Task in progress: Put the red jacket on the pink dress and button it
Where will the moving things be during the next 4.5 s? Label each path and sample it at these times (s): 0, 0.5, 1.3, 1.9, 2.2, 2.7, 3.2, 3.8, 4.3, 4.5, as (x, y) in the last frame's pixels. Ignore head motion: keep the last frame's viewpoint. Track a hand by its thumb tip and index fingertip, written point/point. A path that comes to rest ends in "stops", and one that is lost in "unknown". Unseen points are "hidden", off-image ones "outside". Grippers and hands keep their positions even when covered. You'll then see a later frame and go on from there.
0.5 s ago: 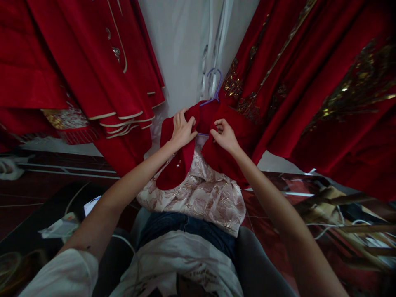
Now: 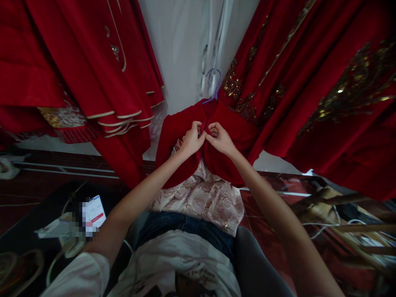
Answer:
left hand: (204, 133)/(202, 126) (205, 138)/(200, 134) (202, 140)/(203, 137) (208, 140)/(208, 140) (209, 143)/(210, 142) (207, 141)/(206, 141) (207, 135)/(206, 136) (230, 168)/(228, 172) (202, 152)/(206, 152) (194, 154)/(197, 151)
right hand: (206, 137)/(209, 130) (209, 138)/(211, 130) (210, 134)/(209, 131) (212, 137)/(210, 131) (213, 139)/(213, 132) (210, 138)/(209, 131) (210, 157)/(215, 136) (236, 147)/(229, 140) (206, 158)/(211, 150) (198, 162)/(206, 154)

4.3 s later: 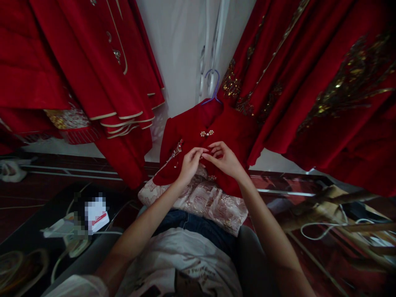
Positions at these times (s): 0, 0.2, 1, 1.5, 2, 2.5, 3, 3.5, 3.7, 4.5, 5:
left hand: (201, 149)/(205, 150) (194, 151)/(197, 149) (180, 144)/(177, 142) (180, 137)/(181, 141) (183, 143)/(183, 140) (181, 146)/(180, 143) (183, 170)/(178, 165) (186, 167)/(185, 162) (188, 169)/(185, 162) (187, 168)/(187, 165) (187, 169)/(186, 167)
right hand: (205, 155)/(210, 147) (198, 160)/(206, 151) (199, 162)/(197, 154) (185, 144)/(185, 138) (185, 143)/(184, 142) (189, 142)/(186, 140) (200, 170)/(204, 161) (204, 168)/(208, 159) (195, 170)/(200, 161) (191, 164)/(190, 162) (191, 164)/(188, 164)

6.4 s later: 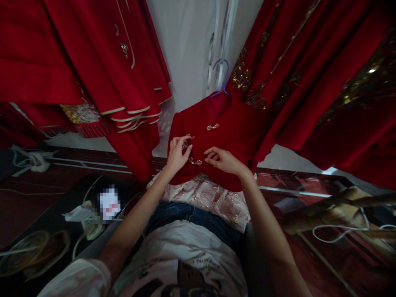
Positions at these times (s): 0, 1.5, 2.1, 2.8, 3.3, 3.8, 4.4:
red jacket: (215, 142) (217, 144) (218, 144) (218, 144) (217, 128) (218, 123) (180, 148)
pink brocade dress: (203, 195) (203, 195) (203, 195) (203, 195) (203, 195) (203, 195) (213, 173)
left hand: (192, 147)/(191, 139) (210, 130)/(215, 124) (216, 130)/(215, 128) (218, 123)/(219, 123) unknown
right hand: (206, 160)/(205, 156) (220, 150)/(216, 150) (221, 150)/(216, 149) (223, 107)/(219, 106) (235, 109)/(250, 109) (253, 106)/(261, 115) (264, 115)/(263, 116)

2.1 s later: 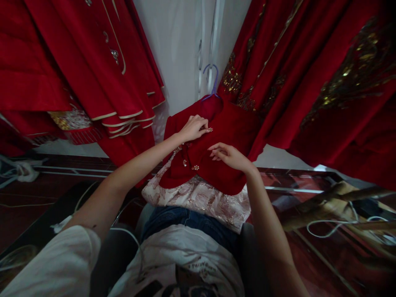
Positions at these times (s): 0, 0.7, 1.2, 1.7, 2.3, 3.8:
red jacket: (211, 146) (210, 146) (209, 130) (210, 126) (173, 152) (173, 152)
pink brocade dress: (200, 197) (200, 197) (200, 197) (200, 197) (207, 175) (209, 182)
right hand: (213, 152)/(209, 151) (213, 110)/(210, 109) (225, 111)/(240, 111) (242, 109)/(250, 117) (253, 117)/(252, 117) (280, 133)/(274, 128)

